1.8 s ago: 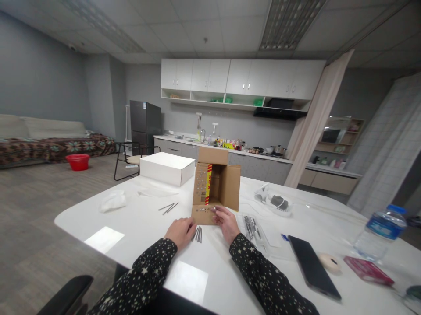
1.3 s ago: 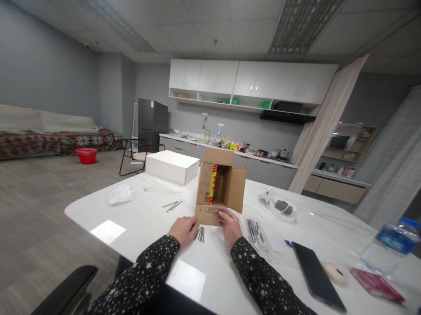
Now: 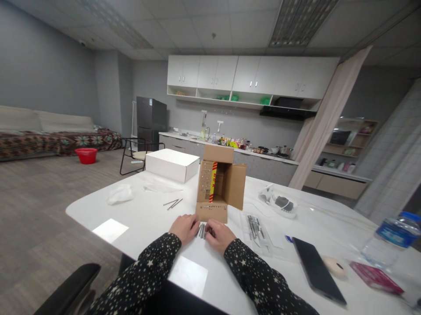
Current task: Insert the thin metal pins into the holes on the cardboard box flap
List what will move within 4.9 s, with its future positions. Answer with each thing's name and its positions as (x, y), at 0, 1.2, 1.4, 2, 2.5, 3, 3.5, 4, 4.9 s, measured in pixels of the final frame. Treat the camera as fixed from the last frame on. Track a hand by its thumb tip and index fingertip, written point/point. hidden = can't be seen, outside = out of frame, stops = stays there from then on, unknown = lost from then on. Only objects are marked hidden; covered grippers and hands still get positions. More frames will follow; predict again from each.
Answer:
right hand: (209, 234)/(208, 234) (210, 219)/(210, 208) (210, 217)/(212, 206) (208, 219)/(209, 208) (208, 216)/(208, 208) (211, 212)/(209, 208) stops

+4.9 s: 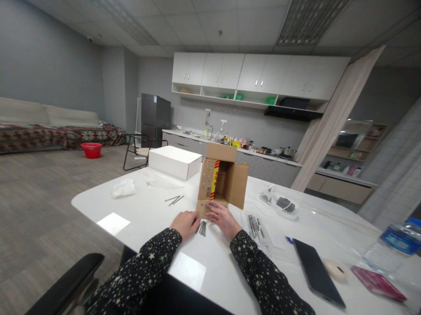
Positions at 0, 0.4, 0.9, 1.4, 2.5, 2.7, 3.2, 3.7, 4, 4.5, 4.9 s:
thin metal pin: hidden hidden hidden hidden (208, 205) (206, 205) (208, 207) (212, 216) (210, 226) (207, 228) (207, 227)
right hand: (212, 209)/(209, 203) (212, 209)/(209, 202) (214, 208)/(211, 202) (214, 208)/(212, 202) (214, 208)/(211, 203) (213, 207)/(210, 202) (213, 207)/(210, 203) (212, 218)/(214, 217) (213, 231)/(212, 230) (212, 238)/(211, 237) (212, 234)/(210, 232)

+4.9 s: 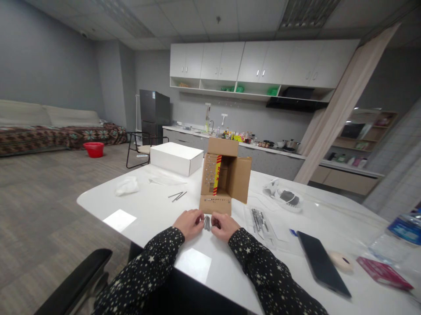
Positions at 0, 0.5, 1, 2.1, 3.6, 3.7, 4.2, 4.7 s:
left hand: (202, 222)/(202, 222) (198, 231)/(202, 226) (199, 228)/(203, 227) stops

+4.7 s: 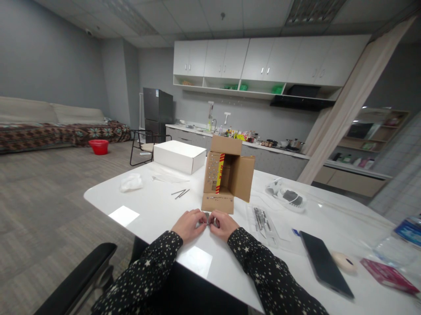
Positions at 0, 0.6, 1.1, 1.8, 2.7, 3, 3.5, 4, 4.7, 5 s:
thin metal pin: hidden hidden hidden (212, 199) (212, 199) (215, 202) (211, 217) (211, 218) (211, 218) hidden
right hand: (213, 226)/(210, 225) (218, 209)/(217, 206) (217, 208)/(215, 199) (215, 201)/(213, 198) (215, 203)/(213, 198) (216, 204)/(215, 201) (215, 215)/(215, 215) (215, 217)/(216, 218) (215, 219)/(214, 218) (215, 224)/(213, 221)

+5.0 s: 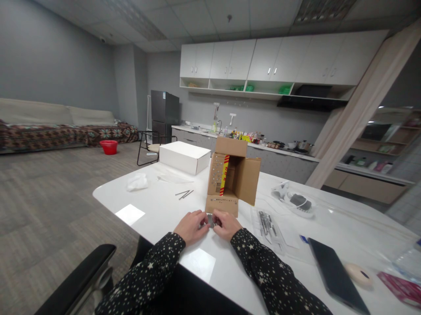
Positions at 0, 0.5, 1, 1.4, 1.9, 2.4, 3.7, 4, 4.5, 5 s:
thin metal pin: hidden hidden hidden hidden hidden (214, 201) (221, 207) (220, 210) (213, 218) (213, 219)
right hand: (218, 227)/(216, 224) (216, 230)/(215, 226) (216, 228)/(215, 226) (217, 223)/(217, 221) (218, 210)/(218, 200) (220, 206)/(217, 200) (224, 202)/(224, 203) (220, 204)/(223, 207) (213, 217)/(219, 223) (213, 219)/(218, 226)

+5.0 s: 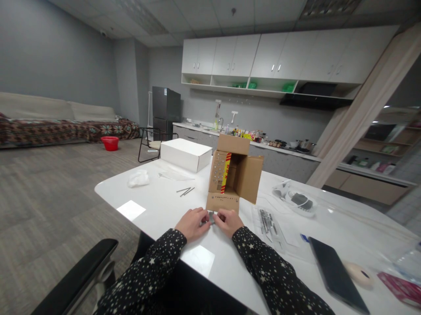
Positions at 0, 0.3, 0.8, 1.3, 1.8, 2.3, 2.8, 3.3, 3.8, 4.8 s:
thin metal pin: (214, 216) (215, 216) (220, 213) (233, 230) (235, 227) (230, 223) (229, 227) (229, 225) (227, 223) hidden
left hand: (210, 223)/(207, 223) (210, 223)/(208, 223) (210, 223)/(208, 223) (212, 223)/(211, 223) (218, 226)/(216, 226) (218, 227)/(218, 225) (218, 226)/(218, 223) (220, 226)/(220, 222) (219, 225)/(218, 222) (217, 225)/(216, 223)
right hand: (215, 217)/(219, 224) (216, 214)/(220, 222) (220, 210)/(225, 218) (237, 236)/(242, 237) (237, 233)/(238, 234) (235, 227)/(234, 228) (237, 236)/(232, 228) (235, 233)/(231, 224) (230, 231)/(228, 222) (227, 226)/(225, 223)

